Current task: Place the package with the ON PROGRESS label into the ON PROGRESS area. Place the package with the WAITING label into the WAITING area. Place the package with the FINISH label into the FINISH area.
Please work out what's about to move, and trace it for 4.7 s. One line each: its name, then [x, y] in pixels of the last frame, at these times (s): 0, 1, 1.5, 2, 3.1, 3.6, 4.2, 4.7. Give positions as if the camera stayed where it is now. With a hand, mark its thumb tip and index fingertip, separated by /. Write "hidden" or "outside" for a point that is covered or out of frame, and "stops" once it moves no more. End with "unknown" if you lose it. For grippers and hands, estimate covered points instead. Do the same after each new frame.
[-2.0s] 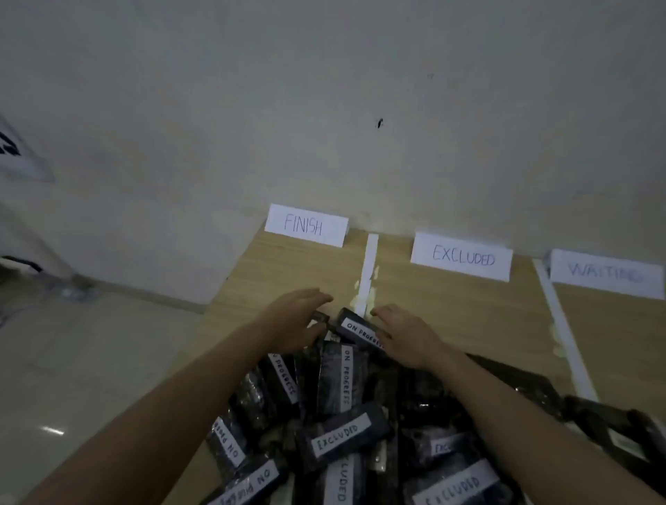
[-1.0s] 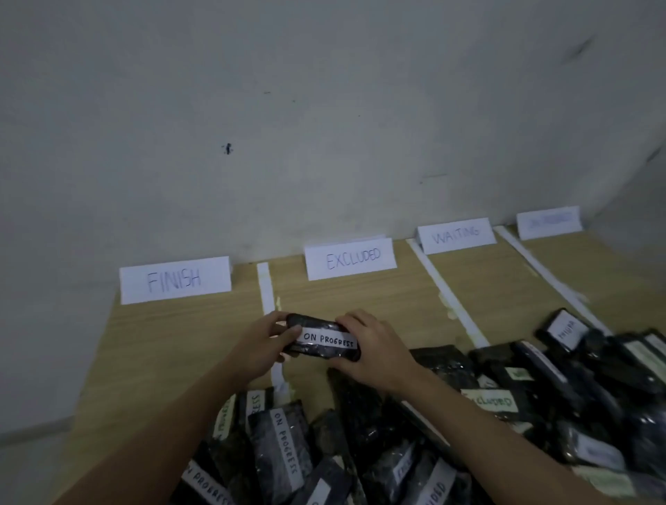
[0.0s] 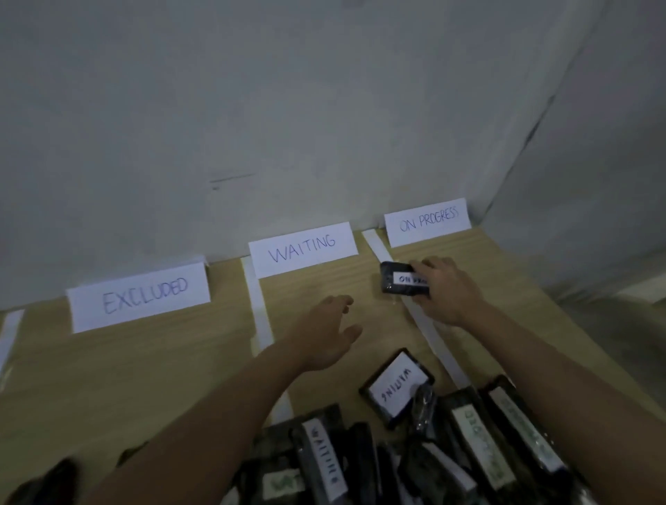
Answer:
black package with white ON PROGRESS label: [408, 279] [426, 248] stops
black package with white WAITING label: [396, 385] [392, 384] [341, 342] [275, 315] [291, 281] stops
small black package with FINISH label: [421, 408] [421, 408] [421, 408] [421, 408] [395, 404] [337, 366] outside outside
left hand: [361, 319]/[353, 290] [365, 356]/[361, 337] [340, 349]/[332, 339] [296, 353]/[272, 324] [346, 378]/[343, 350] [313, 361]/[308, 347] outside outside
right hand: [415, 293]/[411, 257] [403, 367]/[383, 350] [346, 319]/[361, 287] [261, 327]/[276, 295] [410, 385]/[374, 386] [345, 383]/[335, 343] outside outside

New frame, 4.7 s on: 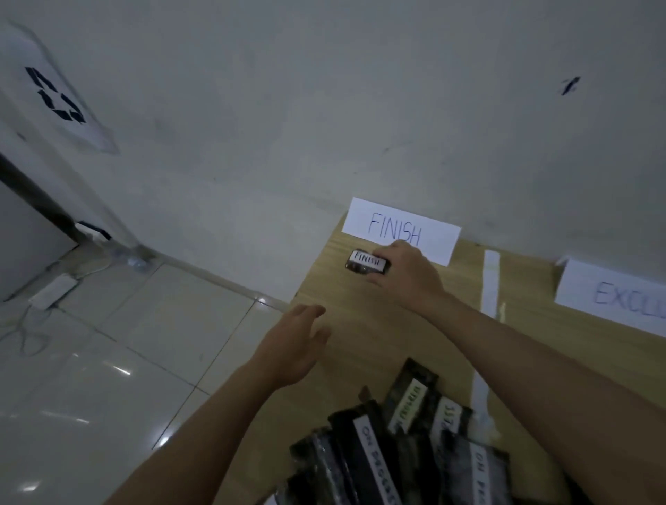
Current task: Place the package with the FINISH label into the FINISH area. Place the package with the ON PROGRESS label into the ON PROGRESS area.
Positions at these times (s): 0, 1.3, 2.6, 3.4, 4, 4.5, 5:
small black package with FINISH label: [368, 262] [355, 241] stops
slim black package with small yellowish ON PROGRESS label: [409, 399] [410, 397] outside outside outside outside outside
left hand: [329, 323]/[325, 302] [401, 376]/[402, 344] outside outside outside outside outside
right hand: [364, 272]/[370, 251] [426, 388]/[397, 352] outside outside outside outside outside

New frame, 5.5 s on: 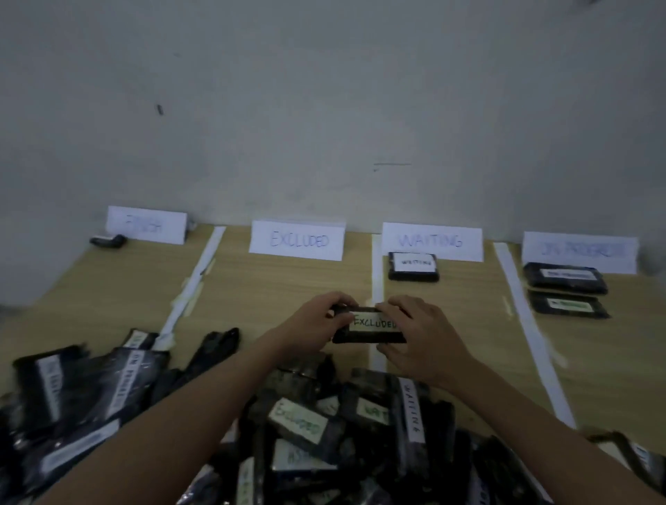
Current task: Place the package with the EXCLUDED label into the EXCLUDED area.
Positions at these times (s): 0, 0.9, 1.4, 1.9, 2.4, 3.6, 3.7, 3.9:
black package with yellowish EXCLUDED label: [371, 324] [231, 256] stops
long black package with white EXCLUDED label: [211, 354] [211, 354] [203, 374] [209, 286] [251, 280] [284, 262] stops
left hand: [353, 311]/[360, 307] [201, 303]/[207, 287] [194, 321]/[200, 306] [212, 280]/[227, 288] [250, 301]/[249, 247] [223, 323]/[233, 299] [227, 317]/[235, 295] [233, 313]/[242, 290]
right hand: [381, 356]/[380, 317] [234, 263]/[242, 245] [209, 335]/[221, 326] [248, 272]/[244, 259] [292, 293]/[289, 254] [270, 276]/[276, 251] [274, 272]/[278, 248] [279, 275]/[281, 250]

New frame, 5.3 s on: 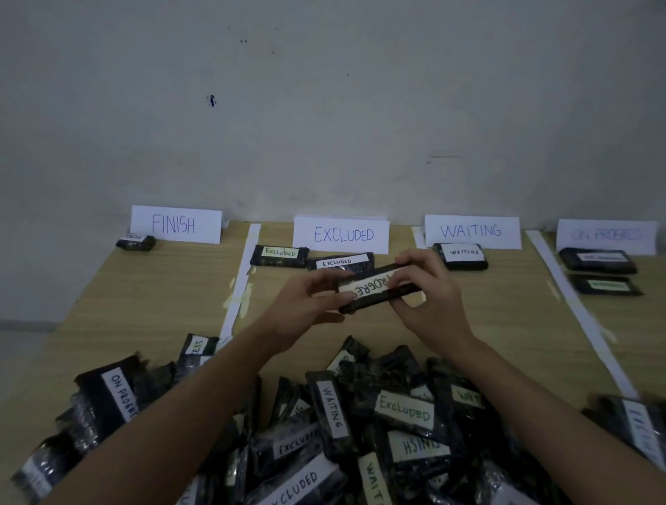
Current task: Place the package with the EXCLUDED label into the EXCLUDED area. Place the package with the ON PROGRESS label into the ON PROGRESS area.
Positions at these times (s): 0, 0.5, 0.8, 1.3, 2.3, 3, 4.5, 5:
flat black package with large pale ON PROGRESS label: [377, 286] [371, 274] [416, 288] [588, 316] [613, 303] stops
narrow black package with green-lettered ON PROGRESS label: hidden outside outside outside outside outside [656, 266] outside
left hand: [350, 295]/[356, 276] [358, 303]/[348, 284] [405, 324]/[399, 306] [589, 368]/[580, 328] [603, 353]/[596, 327] [649, 385]/[639, 365] outside/[662, 298] [662, 338]/[653, 325]
right hand: [390, 291]/[393, 283] [394, 280]/[412, 267] [417, 281]/[435, 273] [592, 310]/[596, 295] [623, 309]/[597, 288] outside outside/[653, 256] outside/[651, 277]

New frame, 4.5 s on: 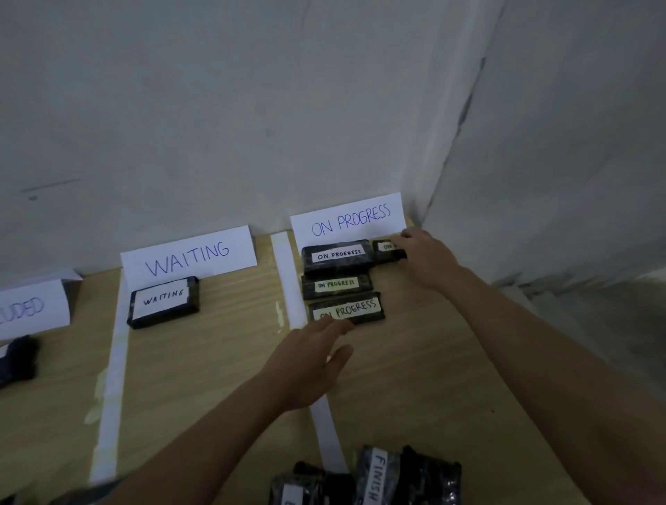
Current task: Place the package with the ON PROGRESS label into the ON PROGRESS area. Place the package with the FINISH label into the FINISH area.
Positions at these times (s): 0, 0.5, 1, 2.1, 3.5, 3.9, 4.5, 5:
small glossy black package with FINISH label: [377, 474] [377, 474] [376, 471] outside outside stops
left hand: [354, 336]/[358, 310] [341, 373]/[349, 349] [323, 452]/[332, 419] outside outside outside outside [15, 418]/[48, 394]
right hand: [407, 255]/[395, 236] [386, 301]/[366, 276] [361, 485]/[345, 427] outside outside outside outside [94, 452]/[115, 417]

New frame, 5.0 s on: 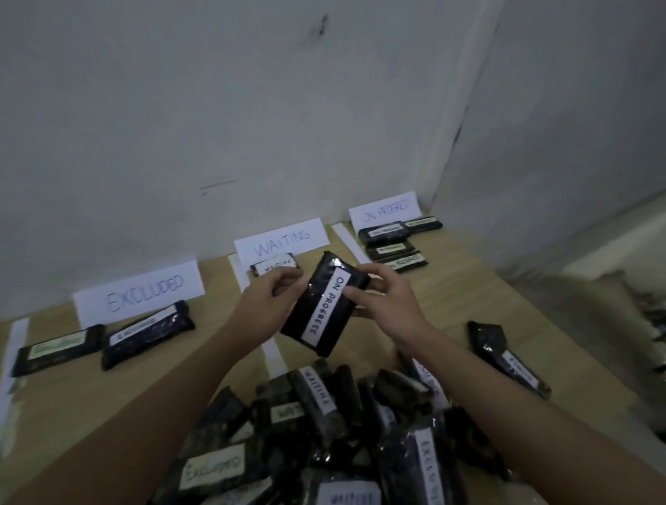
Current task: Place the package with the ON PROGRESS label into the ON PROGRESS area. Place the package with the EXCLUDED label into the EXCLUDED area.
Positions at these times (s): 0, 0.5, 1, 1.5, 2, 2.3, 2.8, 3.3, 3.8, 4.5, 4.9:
wide black package with white ON PROGRESS label: [326, 304] [466, 268] [443, 240] [439, 237] [440, 232] [441, 235] [441, 235] [441, 235] [441, 235] hidden hidden
glossy black package with white EXCLUDED label: [429, 383] [429, 383] [429, 383] [429, 383] [429, 383] [429, 383] [429, 369] [388, 272] [352, 288] [212, 329] [139, 354]
left hand: [305, 276]/[306, 272] [410, 294]/[408, 289] [428, 274]/[426, 271] [424, 278]/[424, 277] [415, 280]/[416, 279] [398, 304]/[397, 298] [384, 330]/[378, 323] [376, 276]/[372, 265] [349, 305]/[340, 296] [172, 386]/[159, 364] [83, 401]/[83, 384]
right hand: [343, 293]/[352, 274] [454, 255]/[443, 238] [430, 235]/[413, 231] [435, 244]/[430, 244] [431, 241]/[428, 232] [414, 285]/[399, 280] [415, 345]/[411, 335] [412, 249]/[402, 245] [364, 262]/[369, 263] [212, 346]/[199, 311] [132, 373]/[117, 333]

